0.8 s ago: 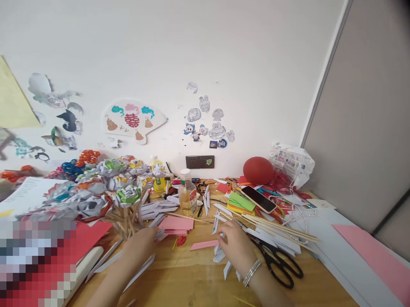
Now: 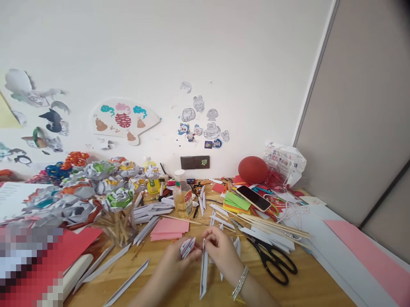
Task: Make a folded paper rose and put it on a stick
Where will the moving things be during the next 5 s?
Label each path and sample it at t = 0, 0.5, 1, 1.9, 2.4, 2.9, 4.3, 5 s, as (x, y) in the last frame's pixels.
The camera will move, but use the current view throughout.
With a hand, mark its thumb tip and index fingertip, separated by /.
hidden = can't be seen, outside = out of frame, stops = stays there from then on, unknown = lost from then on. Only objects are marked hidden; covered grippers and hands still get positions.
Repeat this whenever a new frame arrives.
bundle of folded paper petals: (187, 248) (187, 246) (176, 236) (179, 244) (185, 248) (184, 247) (182, 243) (181, 244)
folded pink paper strip: (198, 246) (198, 246) (200, 229) (193, 242) (197, 252) (197, 256) (193, 258) (191, 256)
folded white paper strip: (204, 269) (199, 258) (189, 245) (191, 244) (195, 250) (192, 256) hidden hidden
folded white paper strip: (216, 255) (216, 255) (216, 255) (216, 255) (216, 255) (216, 255) (210, 235) (212, 237)
left hand: (203, 251)/(199, 253) (203, 249)/(193, 256) (191, 231)/(182, 243) (194, 235)/(193, 247) (199, 241)/(196, 255) (196, 237)/(197, 256) (191, 233)/(194, 236) (192, 230)/(191, 235)
right hand: (205, 242)/(202, 239) (208, 236)/(201, 231) (212, 234)/(204, 233) (200, 250)/(193, 233) (200, 254)/(195, 222) (197, 262)/(189, 229) (221, 233)/(218, 234) (220, 239)/(215, 237)

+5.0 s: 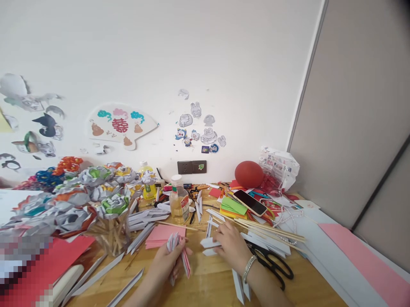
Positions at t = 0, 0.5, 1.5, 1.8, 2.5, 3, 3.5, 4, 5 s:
bundle of folded paper petals: (177, 251) (179, 251) (182, 256) (176, 249) (183, 255) (180, 254) (183, 257) (176, 249) (174, 250)
folded pink paper strip: (187, 262) (189, 265) (192, 274) (187, 260) (195, 267) (195, 267) hidden hidden hidden
folded white paper strip: (209, 243) (208, 231) (200, 236) (198, 238) (193, 252) (194, 250) hidden hidden hidden
left hand: (188, 237)/(188, 242) (193, 241)/(192, 245) (195, 244)/(190, 266) (187, 236)/(189, 247) (194, 245)/(194, 256) (193, 243)/(185, 271) (196, 249)/(192, 267) (183, 234)/(184, 250) (181, 233)/(184, 244)
right hand: (217, 245)/(212, 243) (210, 231)/(206, 240) (199, 254)/(191, 245) (206, 242)/(202, 248) (199, 250)/(194, 258) (202, 250)/(197, 260) (199, 251)/(193, 258) (192, 261)/(184, 238) (223, 229)/(218, 224)

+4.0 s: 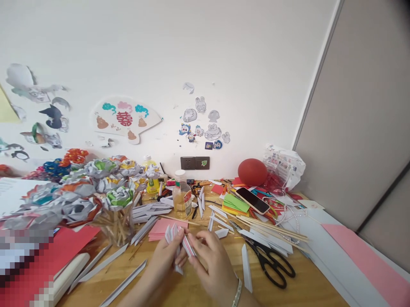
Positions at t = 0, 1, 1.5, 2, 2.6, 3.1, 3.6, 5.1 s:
bundle of folded paper petals: (179, 242) (176, 243) (180, 244) (178, 242) (182, 246) (186, 252) (193, 262) (185, 258)
folded white paper strip: (222, 223) (219, 220) (215, 219) (190, 237) (191, 251) hidden hidden hidden
folded white paper strip: (221, 233) (221, 233) (221, 233) (221, 233) (221, 233) (221, 233) hidden (203, 232)
left hand: (186, 228)/(187, 244) (184, 228)/(187, 238) (187, 231)/(193, 243) (188, 232)/(184, 259) (194, 237)/(194, 253) (196, 239)/(202, 263) (210, 261)/(203, 278) (191, 233)/(199, 242)
right hand: (194, 255)/(187, 232) (225, 225)/(220, 220) (225, 224)/(219, 226) (201, 245)/(191, 239) (199, 248)/(188, 252) (189, 287)/(187, 234) (198, 247)/(194, 240) (221, 236)/(214, 235)

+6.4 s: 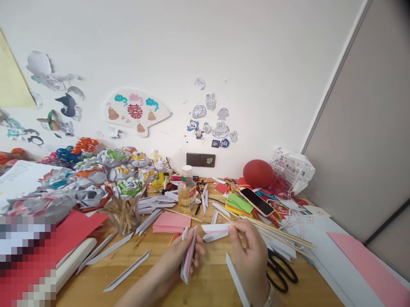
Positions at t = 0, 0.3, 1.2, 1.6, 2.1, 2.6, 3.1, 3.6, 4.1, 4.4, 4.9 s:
bundle of folded paper petals: (188, 254) (186, 250) (188, 257) (190, 265) (191, 265) (195, 269) (191, 263) (194, 262) (194, 261) (194, 261) (194, 253)
folded white paper strip: (215, 229) (202, 237) (202, 239) (204, 249) (209, 239) (209, 242) (211, 239) (200, 258) hidden hidden hidden
left hand: (198, 227)/(203, 241) (193, 225)/(198, 235) (195, 233)/(195, 247) (201, 242)/(201, 264) (202, 248)/(200, 272) (211, 253)/(206, 279) (200, 242)/(199, 263) (204, 239)/(206, 266) (202, 236)/(200, 268) (202, 236)/(202, 268) (205, 239)/(198, 258)
right hand: (231, 227)/(227, 228) (199, 264)/(192, 260) (205, 233)/(201, 228) (207, 235)/(205, 240) (212, 230)/(209, 232) (211, 228)/(212, 232) (219, 223)/(218, 229) (202, 239)/(205, 240) (202, 241)/(204, 227) (201, 242)/(202, 238) (203, 241)/(196, 233)

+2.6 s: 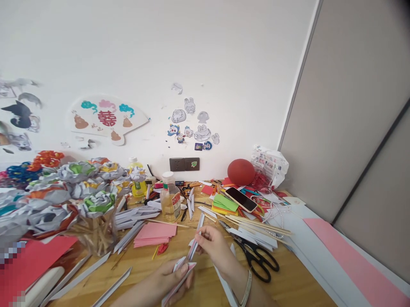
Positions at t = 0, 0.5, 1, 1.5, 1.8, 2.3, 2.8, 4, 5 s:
bundle of folded paper petals: (179, 280) (174, 274) (178, 273) (178, 271) (177, 272) (177, 263) (181, 271) (182, 258) (188, 247)
folded white paper strip: (193, 248) (194, 245) (184, 267) hidden hidden hidden hidden hidden hidden
left hand: (194, 260)/(191, 288) (182, 251)/(183, 273) (188, 246)/(191, 274) (185, 243)/(185, 278) (185, 244)/(187, 277) (187, 246)/(183, 267) (196, 262)/(188, 284) (184, 243)/(189, 256) (190, 252)/(191, 264)
right hand: (194, 234)/(196, 237) (202, 227)/(203, 234) (186, 247)/(189, 247) (185, 249)/(188, 234) (184, 250)/(186, 246) (186, 248)/(180, 241) (182, 251)/(182, 259) (185, 249)/(182, 242) (193, 240)/(185, 238)

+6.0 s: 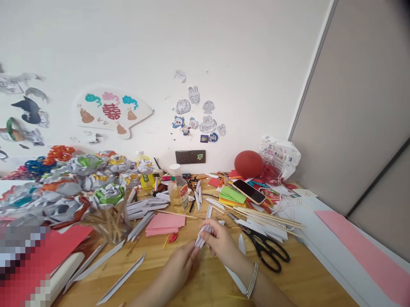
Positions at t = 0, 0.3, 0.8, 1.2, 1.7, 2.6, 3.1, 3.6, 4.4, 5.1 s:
bundle of folded paper petals: (202, 238) (200, 242) (203, 237) (203, 237) (200, 238) (197, 231) (193, 235) (197, 242) (201, 238) (201, 236)
left hand: (203, 246)/(206, 256) (202, 244)/(205, 255) (186, 260)/(199, 247) (189, 248)/(194, 246) (191, 247)/(195, 253) (191, 237)/(193, 239) (198, 237)/(197, 251) (202, 242)/(203, 255) (201, 246)/(206, 258) (203, 242)/(200, 258)
right hand: (198, 231)/(200, 229) (202, 226)/(204, 230) (199, 229)/(203, 230) (196, 235)/(201, 236) (196, 230)/(199, 238) (200, 228)/(201, 222) (199, 237)/(196, 228) (199, 236)/(199, 226) (204, 226)/(205, 218) (202, 226)/(203, 219)

